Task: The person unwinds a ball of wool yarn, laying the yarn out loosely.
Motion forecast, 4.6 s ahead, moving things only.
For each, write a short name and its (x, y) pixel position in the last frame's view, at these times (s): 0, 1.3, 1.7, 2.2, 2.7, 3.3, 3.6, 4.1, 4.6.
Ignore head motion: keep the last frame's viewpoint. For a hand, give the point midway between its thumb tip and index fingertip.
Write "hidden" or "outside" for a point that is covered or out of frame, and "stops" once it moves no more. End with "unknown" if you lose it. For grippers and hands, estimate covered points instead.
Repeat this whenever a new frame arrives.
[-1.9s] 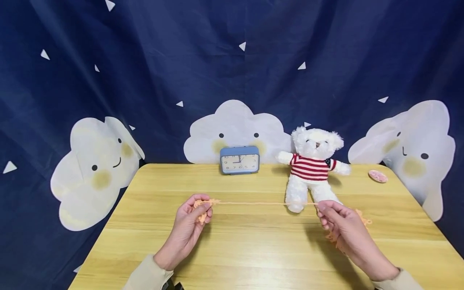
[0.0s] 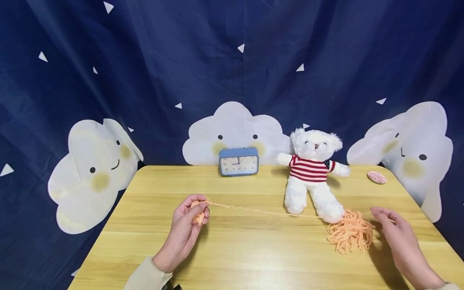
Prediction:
right hand: (373, 208) (273, 208) (246, 213) (241, 218) (266, 208) (300, 203) (312, 202) (333, 200) (344, 201)

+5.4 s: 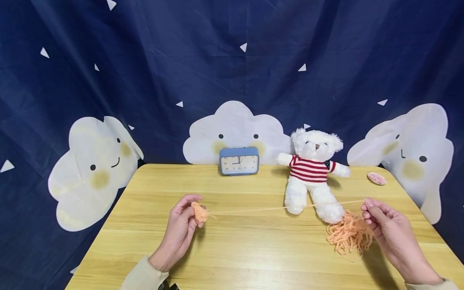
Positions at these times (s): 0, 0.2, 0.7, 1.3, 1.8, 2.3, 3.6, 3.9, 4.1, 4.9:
small ball of peach wool yarn: (199, 212) (200, 206) (196, 202) (193, 200) (199, 200) (201, 200) (204, 200) (203, 200) (203, 201) (197, 203)
right hand: (367, 204) (372, 207) (380, 210) (375, 221) (376, 211) (337, 207) (242, 211) (246, 214) (255, 211) (301, 200)

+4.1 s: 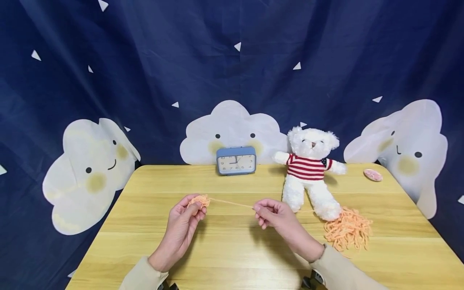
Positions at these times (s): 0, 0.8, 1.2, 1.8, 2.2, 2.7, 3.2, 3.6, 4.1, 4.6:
left hand: (200, 201) (195, 202) (194, 202) (193, 201) (192, 200) (190, 200) (194, 200) stops
right hand: (252, 210) (298, 199) (323, 200) (359, 206) (372, 209) (376, 214) (366, 215) (374, 203) (332, 199) (282, 203)

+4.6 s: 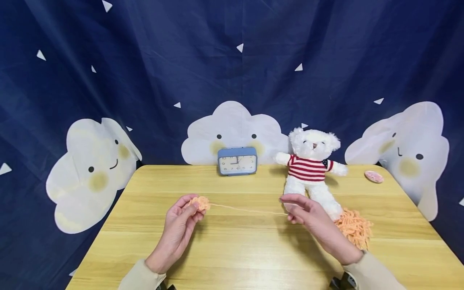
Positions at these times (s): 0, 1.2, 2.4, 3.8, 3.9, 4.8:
small ball of peach wool yarn: (200, 204) (202, 205) (193, 208) (186, 207) (187, 207) (189, 204)
right hand: (283, 204) (253, 215) (324, 202) (387, 214) (379, 218) (367, 206)

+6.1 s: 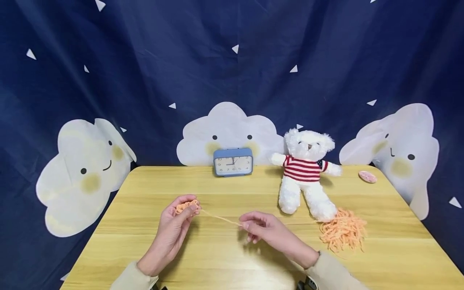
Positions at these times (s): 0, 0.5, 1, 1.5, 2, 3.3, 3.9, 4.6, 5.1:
small ball of peach wool yarn: (188, 207) (189, 210) (188, 211) (186, 212) (181, 211) stops
left hand: (194, 201) (193, 204) (191, 205) (188, 204) (185, 204) (186, 205) stops
right hand: (242, 224) (265, 220) (291, 203) (324, 199) (357, 209) (362, 207) (292, 207) (240, 226) (275, 219)

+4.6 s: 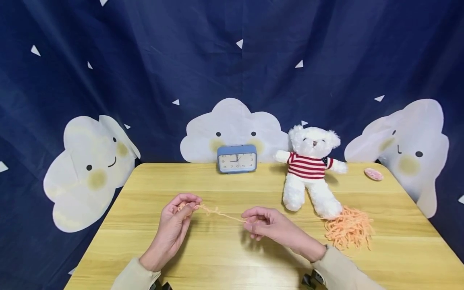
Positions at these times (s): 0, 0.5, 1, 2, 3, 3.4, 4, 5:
small ball of peach wool yarn: (186, 207) (185, 207) (184, 208) (183, 210) (192, 211) (195, 208) (200, 209) (198, 212)
left hand: (193, 201) (193, 202) (193, 203) (191, 205) (193, 200) (201, 204) (206, 207) (197, 206)
right hand: (245, 224) (279, 216) (328, 205) (381, 212) (357, 202) (296, 209) (242, 221) (294, 209)

